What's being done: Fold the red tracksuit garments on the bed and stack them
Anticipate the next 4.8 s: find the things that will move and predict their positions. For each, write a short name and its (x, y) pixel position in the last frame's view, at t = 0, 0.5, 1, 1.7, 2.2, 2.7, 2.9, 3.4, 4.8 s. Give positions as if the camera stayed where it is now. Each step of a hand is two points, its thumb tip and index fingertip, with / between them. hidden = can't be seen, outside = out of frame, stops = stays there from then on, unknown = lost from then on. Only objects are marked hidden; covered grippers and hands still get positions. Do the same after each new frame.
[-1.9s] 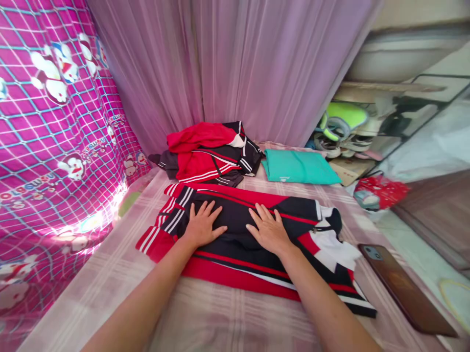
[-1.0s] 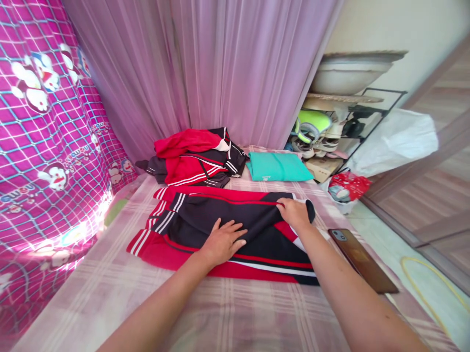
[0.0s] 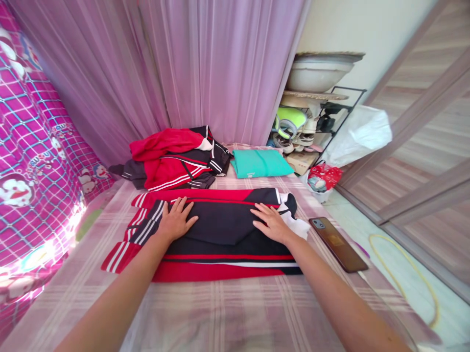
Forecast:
left hand: (196, 216)/(194, 203) (196, 239)/(201, 225) (174, 215)/(176, 211) (133, 196)/(131, 188) unknown
right hand: (254, 221)/(248, 211) (251, 225)/(241, 223) (251, 236)/(242, 232) (257, 233)/(249, 222) (254, 216)/(243, 208) (260, 218)/(254, 218) (258, 214)/(251, 216) (255, 211)/(247, 207) unknown

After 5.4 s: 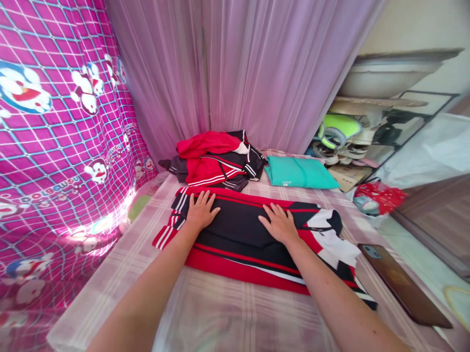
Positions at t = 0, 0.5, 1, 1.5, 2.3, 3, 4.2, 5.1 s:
left hand: (218, 207)/(215, 194) (215, 206)/(208, 192) (214, 205)/(207, 192) (237, 235)/(237, 221) (238, 236)/(237, 221) (228, 239)/(228, 231) stops
right hand: (260, 216)/(263, 205) (257, 215)/(262, 203) (287, 219)/(289, 211) (292, 221)/(293, 212) (283, 246)/(282, 230) (356, 275)/(349, 269) (376, 277)/(369, 273) (324, 260)/(328, 246)

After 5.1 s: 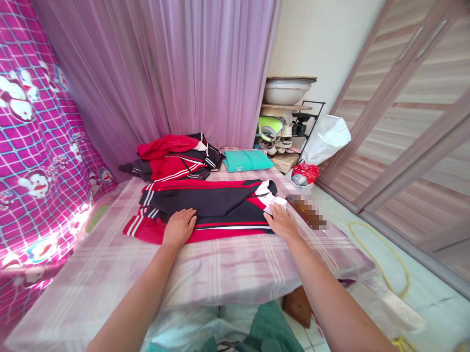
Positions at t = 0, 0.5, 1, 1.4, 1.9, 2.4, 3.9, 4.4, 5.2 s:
red and navy tracksuit jacket with white collar: (209, 208) (209, 208) (209, 208) (209, 208) (220, 204) (217, 205) (212, 209) (212, 211) (216, 209)
left hand: (195, 218)/(196, 211) (196, 218)/(199, 213) (197, 220)/(199, 214) (198, 219)/(202, 215) (223, 214)/(226, 214) (226, 217)/(232, 217) (234, 226)/(235, 221) (234, 226)/(236, 222) (225, 216)/(228, 212)
right hand: (266, 212)/(269, 204) (258, 204)/(258, 196) (211, 198)/(213, 191) (240, 193)/(239, 191) (250, 186)/(246, 185) (244, 187)/(245, 186) (237, 195)/(238, 189) (246, 185)/(251, 182) (236, 195)/(239, 190)

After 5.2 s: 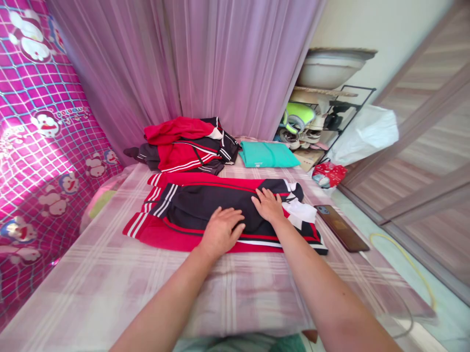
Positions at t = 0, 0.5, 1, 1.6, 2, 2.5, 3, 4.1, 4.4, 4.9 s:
left hand: (242, 225)/(245, 218) (194, 208)/(190, 196) (193, 207)/(190, 197) (214, 199)/(207, 188) (210, 200)/(204, 190) (209, 198)/(202, 191) (206, 197)/(200, 192) (204, 186)/(200, 179) (197, 183)/(197, 179) (205, 189)/(202, 190)
right hand: (253, 196)/(256, 189) (252, 196)/(256, 189) (240, 205)/(240, 194) (246, 204)/(246, 194) (246, 204)/(246, 195) (249, 205)/(246, 197) (223, 187)/(224, 180) (242, 182)/(245, 180) (249, 182)/(253, 180) (237, 188)/(236, 190)

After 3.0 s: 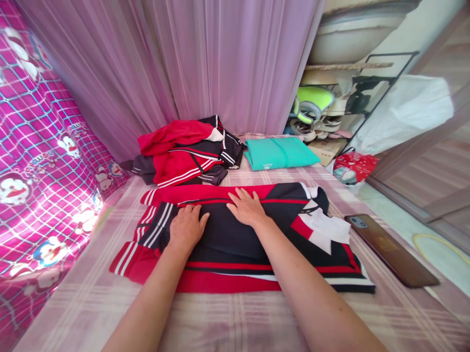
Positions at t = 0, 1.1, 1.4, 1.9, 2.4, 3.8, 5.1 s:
left hand: (207, 213)/(201, 207) (205, 199)/(201, 189) (197, 196)/(198, 190) (207, 203)/(204, 203) (204, 201)/(201, 203) (213, 205)/(206, 191) (213, 205)/(206, 191)
right hand: (227, 200)/(229, 189) (249, 190)/(253, 186) (258, 190)/(262, 185) (243, 198)/(243, 200) (243, 201)/(245, 204) (246, 191)/(248, 184) (267, 187)/(274, 181)

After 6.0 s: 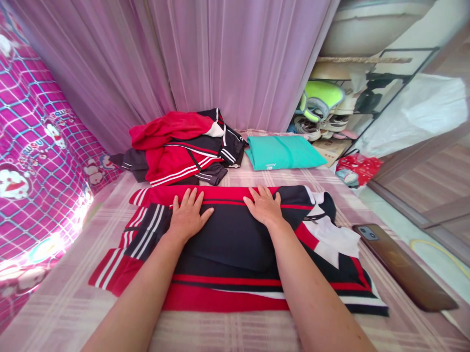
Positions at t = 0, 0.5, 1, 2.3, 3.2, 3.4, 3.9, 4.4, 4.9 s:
red and navy tracksuit jacket with white collar: (238, 245) (238, 245) (238, 245) (244, 248) (239, 258) (237, 258) (243, 249) (246, 245) (245, 245)
left hand: (211, 208)/(203, 193) (211, 208)/(204, 193) (176, 205)/(177, 194) (136, 216)/(131, 216) (152, 231)/(156, 226) (160, 260)/(168, 253) (153, 219)/(157, 218) (160, 212)/(161, 215) (164, 210)/(168, 211)
right hand: (245, 196)/(250, 188) (246, 197)/(250, 189) (247, 197)/(250, 189) (247, 197)/(249, 189) (223, 205)/(216, 193) (209, 206)/(204, 193) (214, 237)/(209, 227) (208, 212)/(208, 211) (212, 212)/(214, 215)

